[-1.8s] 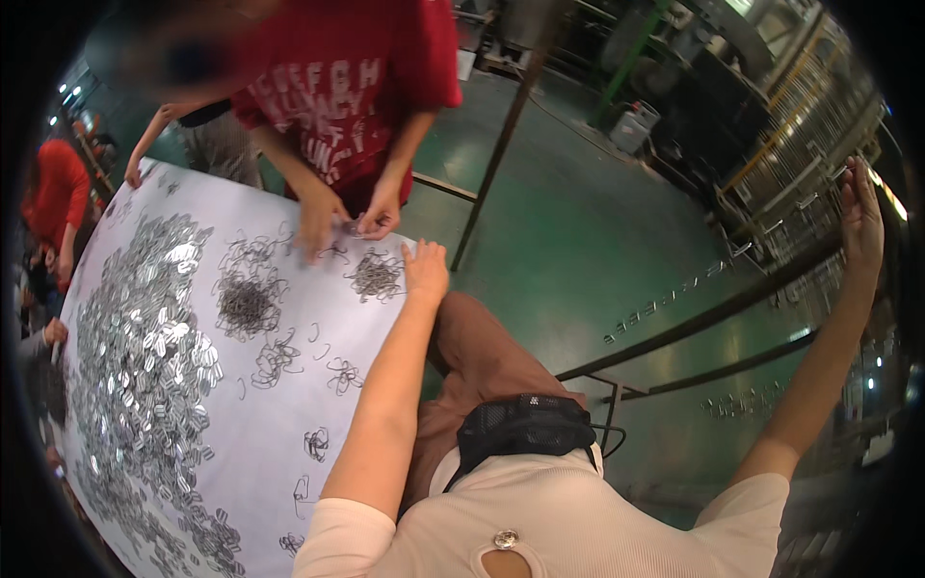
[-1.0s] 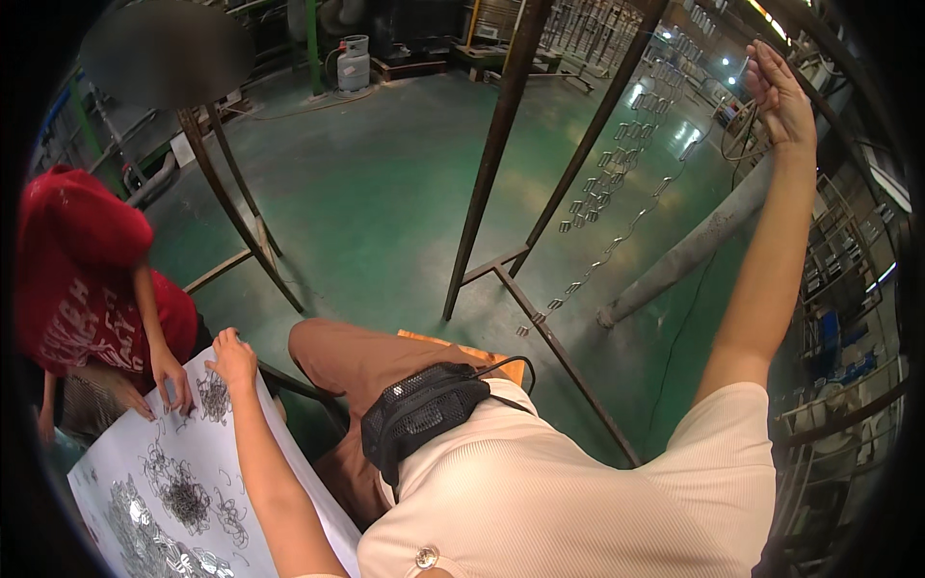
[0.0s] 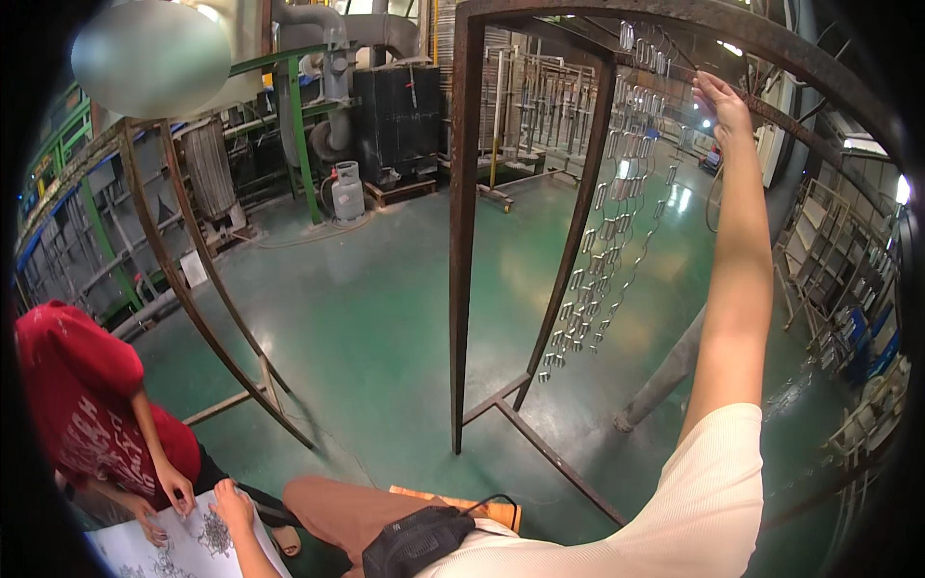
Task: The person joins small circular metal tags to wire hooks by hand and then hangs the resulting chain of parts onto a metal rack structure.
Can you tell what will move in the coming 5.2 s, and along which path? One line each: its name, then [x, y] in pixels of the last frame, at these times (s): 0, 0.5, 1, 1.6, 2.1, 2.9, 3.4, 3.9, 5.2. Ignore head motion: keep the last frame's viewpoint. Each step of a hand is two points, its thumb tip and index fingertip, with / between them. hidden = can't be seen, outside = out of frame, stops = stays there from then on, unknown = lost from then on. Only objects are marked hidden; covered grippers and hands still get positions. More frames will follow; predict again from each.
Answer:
long chain of metal tags and wire hooks: [659, 211] [637, 203] [600, 275] [600, 275] [600, 275] hidden hidden hidden hidden
left hand: [240, 498]/[232, 486] [240, 500]/[233, 488] [235, 492]/[229, 480] [227, 495]/[222, 482] [226, 493]/[222, 480] [240, 485]/[231, 467] outside unknown
right hand: [699, 73]/[698, 72] [679, 49]/[680, 49] [708, 152]/[703, 152] [584, 355]/[597, 335] [566, 360]/[567, 355] [583, 384]/[589, 394] [416, 414]/[419, 407] [293, 474]/[294, 466] outside

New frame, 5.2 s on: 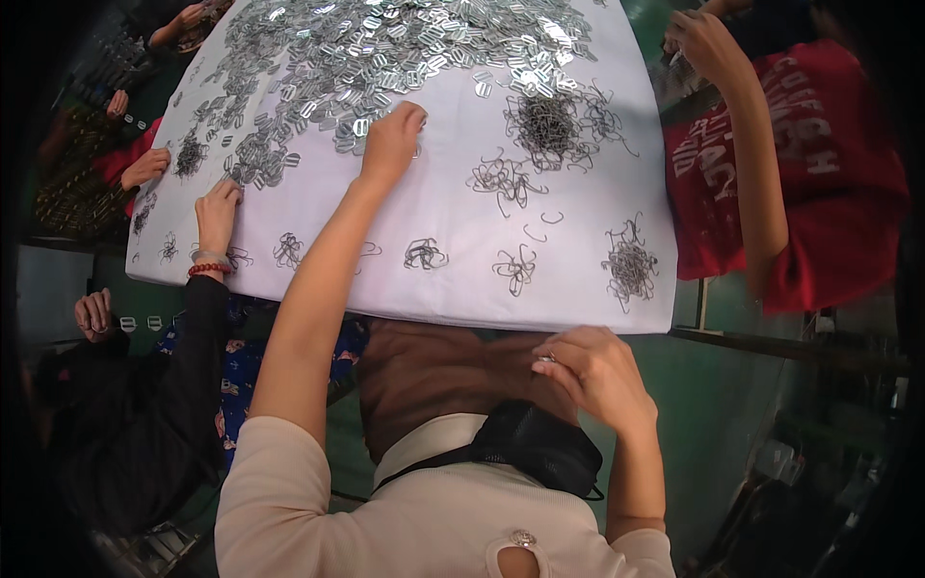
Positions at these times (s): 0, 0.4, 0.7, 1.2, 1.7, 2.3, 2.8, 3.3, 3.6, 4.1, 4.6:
short chain of metal tags and wire hooks: [545, 360] [498, 296] [481, 272] [470, 262] [411, 222] [481, 222] [497, 228] [474, 238] [450, 257] [451, 242] [391, 208]
left hand: [424, 125]/[425, 120] [443, 211]/[451, 198] [469, 254]/[473, 225] [460, 246]/[463, 235] [403, 217]/[403, 198] [471, 229]/[463, 209] [370, 180]/[368, 172] [374, 175]/[360, 172] [398, 191]/[401, 169] [443, 218]/[452, 200] [377, 198]/[379, 177]
right hand: [542, 365]/[550, 357] [492, 312]/[507, 311] [474, 297]/[492, 295] [475, 283]/[484, 277] [536, 196]/[539, 195] [514, 219]/[509, 222] [521, 229]/[523, 224] [501, 234]/[497, 229] [470, 245]/[467, 241] [467, 245]/[472, 226] [511, 197]/[513, 190]

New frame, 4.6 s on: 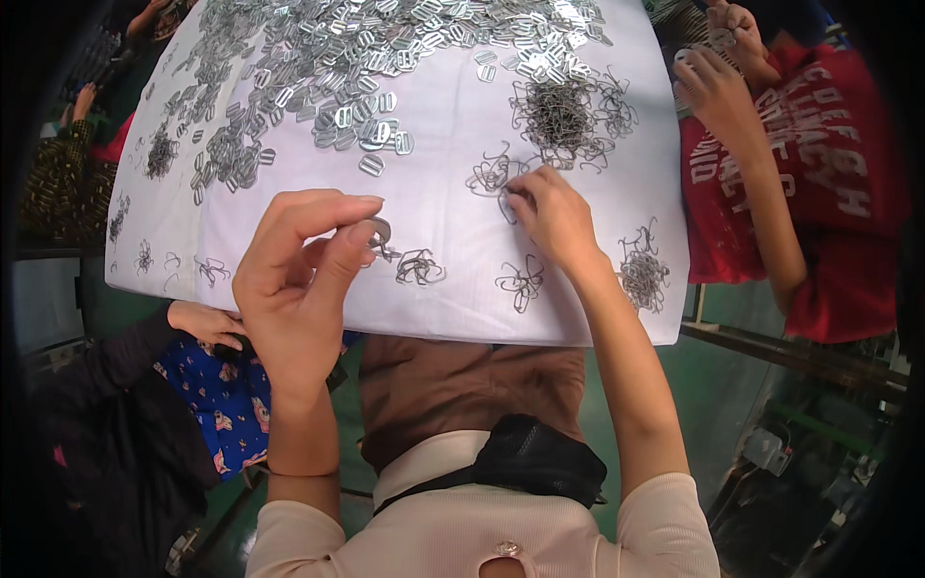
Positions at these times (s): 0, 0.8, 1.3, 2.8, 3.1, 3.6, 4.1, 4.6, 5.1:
short chain of metal tags and wire hooks: [382, 241] [373, 244] [429, 251] [442, 263] [446, 235] [413, 199] [387, 201] [458, 217] [525, 226]
left hand: [363, 227]/[365, 201] [362, 232]/[355, 194] [415, 238]/[415, 207] [408, 141]/[399, 88] [449, 178]/[450, 127] [381, 153]/[376, 100] [369, 165]/[354, 124] [449, 188]/[438, 164] [386, 128]/[379, 124]
right hand: [516, 197]/[518, 188] [497, 169]/[490, 167] [522, 189]/[531, 171] [485, 235]/[515, 215] [482, 213]/[510, 196] [544, 181]/[547, 176] [542, 207]/[545, 205] [522, 172]/[515, 152] [626, 168]/[619, 134]

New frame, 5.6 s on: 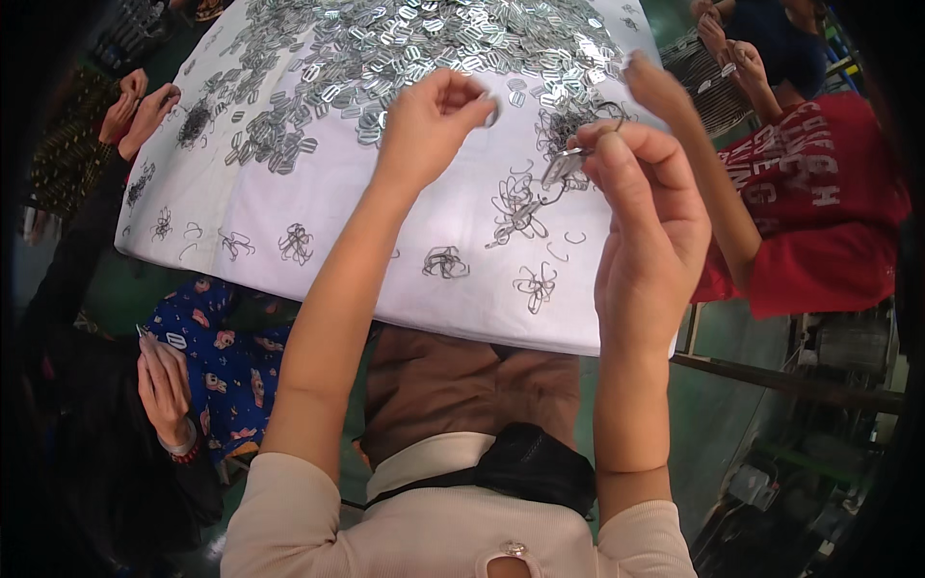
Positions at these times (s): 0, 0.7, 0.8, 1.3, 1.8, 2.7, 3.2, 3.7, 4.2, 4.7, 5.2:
short chain of metal tags and wire hooks: [552, 181] [515, 146] [499, 141] [493, 140] [533, 145] [657, 305] [739, 390] [657, 440] [610, 415] [599, 399] [582, 385]
left hand: [490, 106]/[481, 98] [535, 39]/[519, 11] [473, 40]/outside [458, 52]/[447, 13] [536, 77]/[532, 52] [428, 111]/[413, 88] [460, 175]/[463, 157] [473, 175]/[469, 162] [460, 177]/[472, 162] [473, 184]/[476, 166] [590, 373]/[591, 354]
right hand: [609, 145]/[609, 133] [581, 143]/[580, 138] [546, 169]/[546, 164] [551, 180]/[555, 170] [606, 94]/[629, 59] [814, 339]/[854, 302] [845, 438]/[868, 406] [720, 473]/[755, 469] [648, 436]/[683, 434] [621, 418]/[647, 417] [585, 398]/[600, 396]

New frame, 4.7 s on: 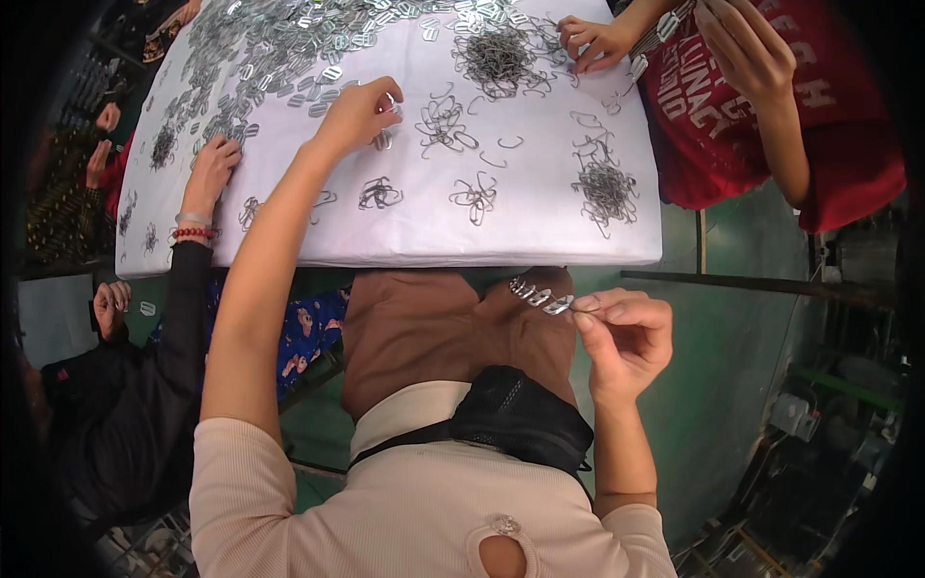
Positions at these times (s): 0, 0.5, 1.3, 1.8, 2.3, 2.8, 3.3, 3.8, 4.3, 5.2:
short chain of metal tags and wire hooks: [542, 298] [519, 285] [504, 275] [502, 276] [511, 274] [513, 277] [505, 278] [473, 265] [448, 268] [487, 276]
left hand: [397, 120]/[397, 103] [518, 264]/[517, 244] [499, 302]/[500, 287] [495, 305]/[499, 294] [507, 305]/[509, 291] [509, 309]/[512, 297] [507, 311]/[505, 296] [513, 312]/[513, 300] [522, 312]/[520, 302] [519, 328]/[519, 320]
right hand: [578, 320]/[610, 314] [534, 303]/[550, 297] [617, 152]/[617, 143] [604, 145]/[605, 136] [605, 155]/[607, 152] [591, 165]/[599, 167] [589, 156]/[593, 153] [567, 157]/[574, 152] [445, 163]/[446, 153] [463, 192]/[466, 184]

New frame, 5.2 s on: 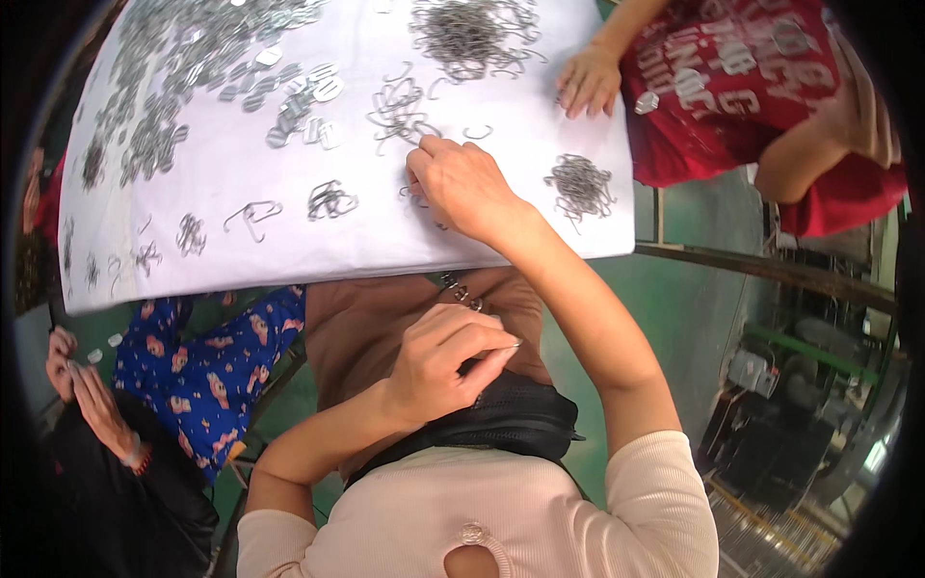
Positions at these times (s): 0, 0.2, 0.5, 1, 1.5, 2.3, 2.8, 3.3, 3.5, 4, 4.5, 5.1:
short chain of metal tags and wire hooks: [464, 295] [481, 305] [499, 306] [515, 306] hidden hidden [505, 305] [504, 308] [503, 309] [503, 311] [524, 318] [523, 319]
right hand: [425, 188]/[428, 179] [517, 169]/[516, 159] [604, 170]/[602, 162] [579, 165]/[581, 156] [587, 152]/[592, 141] [574, 110]/[581, 110] [564, 162]/[567, 156] [580, 142]/[583, 136] [566, 154]/[569, 147] [520, 175]/[522, 165] [599, 193]/[603, 194] [429, 211]/[434, 205]

